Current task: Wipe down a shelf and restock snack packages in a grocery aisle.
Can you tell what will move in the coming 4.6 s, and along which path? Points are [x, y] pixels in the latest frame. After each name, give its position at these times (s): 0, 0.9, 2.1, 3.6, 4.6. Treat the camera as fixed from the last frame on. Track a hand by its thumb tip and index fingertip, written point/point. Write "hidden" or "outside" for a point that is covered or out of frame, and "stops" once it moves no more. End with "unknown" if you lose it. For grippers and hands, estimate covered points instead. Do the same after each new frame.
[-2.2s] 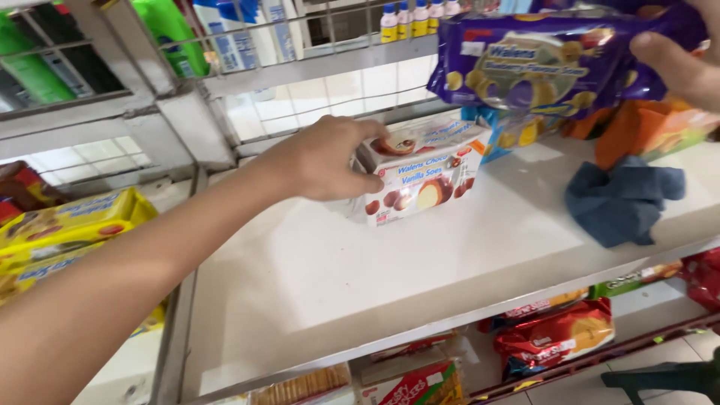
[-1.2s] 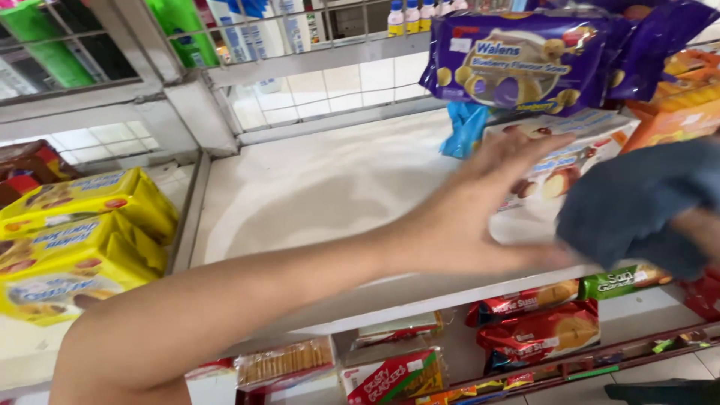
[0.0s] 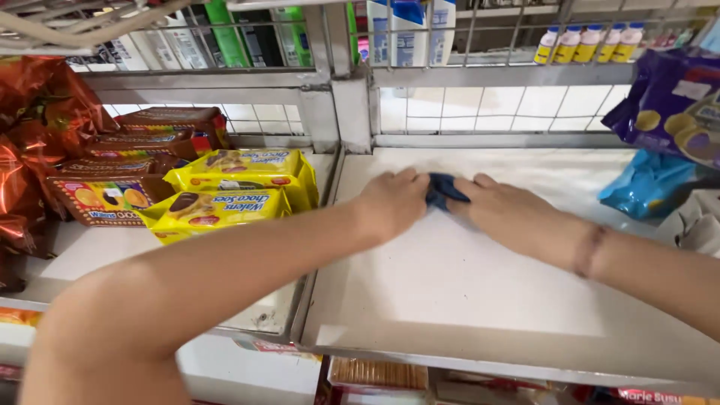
blue cleaning cloth: [443, 190] [416, 160] [512, 164] [643, 371] [337, 369]
left hand: [402, 211]/[409, 203] [386, 192]/[385, 193] [481, 194]/[491, 183] [568, 401]/[633, 385] [306, 402]/[339, 376]
right hand: [484, 219]/[442, 203] [449, 174]/[411, 162] [542, 194]/[516, 175] outside/[652, 384] outside/[395, 384]

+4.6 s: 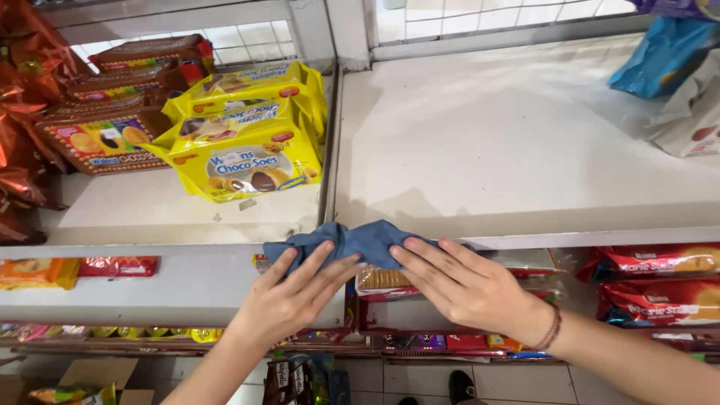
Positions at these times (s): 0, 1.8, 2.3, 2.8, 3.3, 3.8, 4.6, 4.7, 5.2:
blue cleaning cloth: [354, 244] [398, 253] [383, 241] [591, 320] outside outside hidden hidden hidden
maroon striped cloth: hidden hidden hidden hidden hidden [350, 333] [275, 306] [276, 306] [280, 336]
left hand: [329, 282]/[356, 258] [359, 294]/[379, 269] unknown
right hand: [423, 276]/[405, 258] [450, 279]/[443, 262] [406, 323]/[390, 283] outside/[709, 403] outside [664, 398]/[653, 385] [404, 368]/[394, 354] [399, 367]/[390, 352] [383, 359]/[369, 332]

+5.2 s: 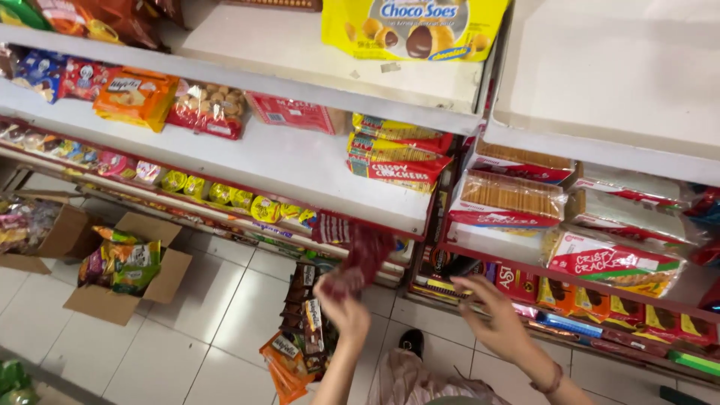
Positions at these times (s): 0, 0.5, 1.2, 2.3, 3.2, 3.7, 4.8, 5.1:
maroon striped cloth: [354, 256] [361, 341] [546, 331] outside outside [674, 8] outside outside
left hand: [344, 286]/[335, 276] [317, 383]/[322, 367] [445, 326]/[424, 222] [633, 69]/[670, 3] [610, 13]/outside [603, 5]/[606, 1] [657, 23]/[663, 18] [667, 20]/[692, 10]
right hand: [461, 308]/[452, 278] [405, 352]/[391, 266] [557, 342]/[533, 271] outside outside/[695, 2] [693, 24]/[660, 9] outside outside

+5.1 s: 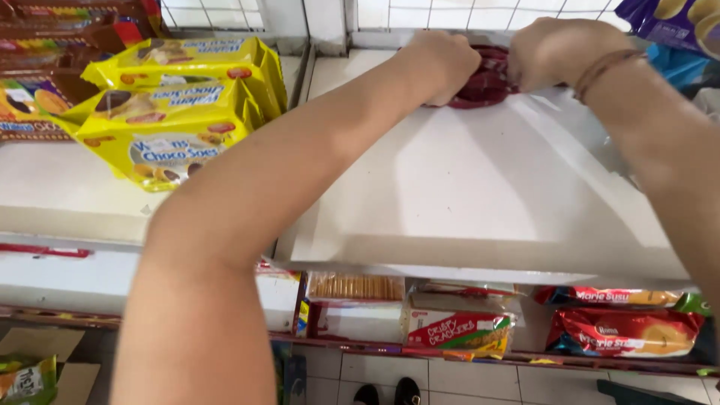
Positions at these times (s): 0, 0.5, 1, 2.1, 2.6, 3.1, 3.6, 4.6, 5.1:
maroon striped cloth: [486, 79] [497, 222] [522, 247] [355, 265] [575, 264] [641, 262] [392, 253] [445, 260] [450, 277]
left hand: [430, 86]/[448, 76] [405, 229]/[431, 225] [478, 286]/[532, 255] [295, 290]/[308, 278] [489, 294]/[517, 274] [574, 304]/[602, 283] [328, 279]/[343, 271] [454, 275]/[494, 255] [463, 331]/[500, 298]
right hand: [526, 84]/[522, 75] [547, 236]/[514, 207] [591, 274]/[562, 234] [390, 275]/[352, 261] [586, 274]/[570, 260] [640, 276]/[662, 260] [421, 260]/[393, 252] [623, 398]/[613, 367] outside

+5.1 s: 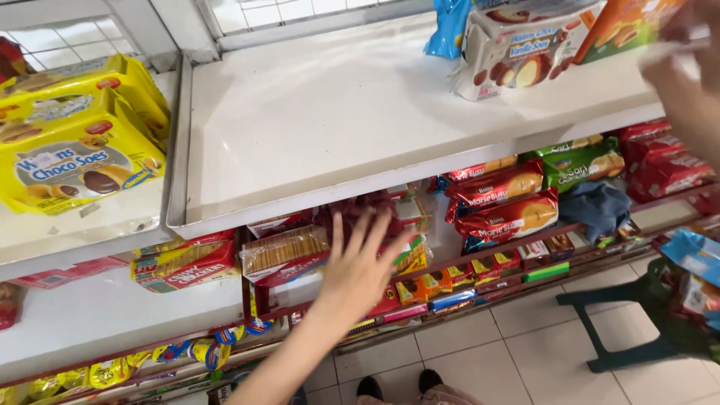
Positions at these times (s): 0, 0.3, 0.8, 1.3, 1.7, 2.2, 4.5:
maroon striped cloth: [362, 219] [379, 215] stops
purple Walens blueberry snack pack: hidden hidden outside [433, 15] [299, 89] [294, 47] [213, 13]
left hand: [393, 267]/[408, 227] [397, 321]/[412, 281] [374, 328]/[380, 291] [286, 242]/[285, 199] [256, 129]/[238, 59] [239, 121]/[210, 57] [253, 153]/[220, 70]

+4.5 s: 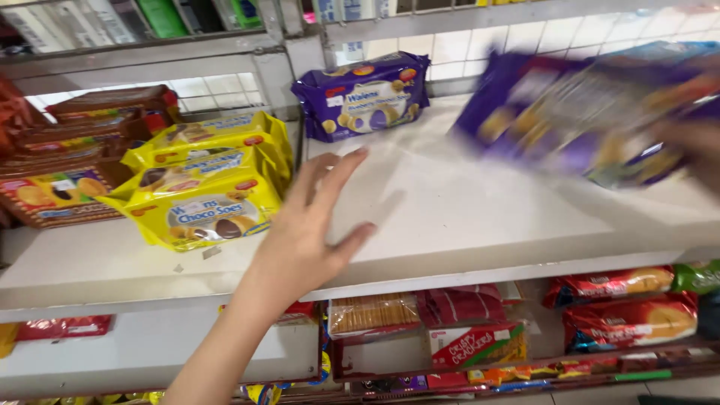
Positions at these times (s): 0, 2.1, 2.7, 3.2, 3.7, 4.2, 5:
left hand: [371, 225]/[360, 149] outside/[503, 397] outside outside outside outside outside

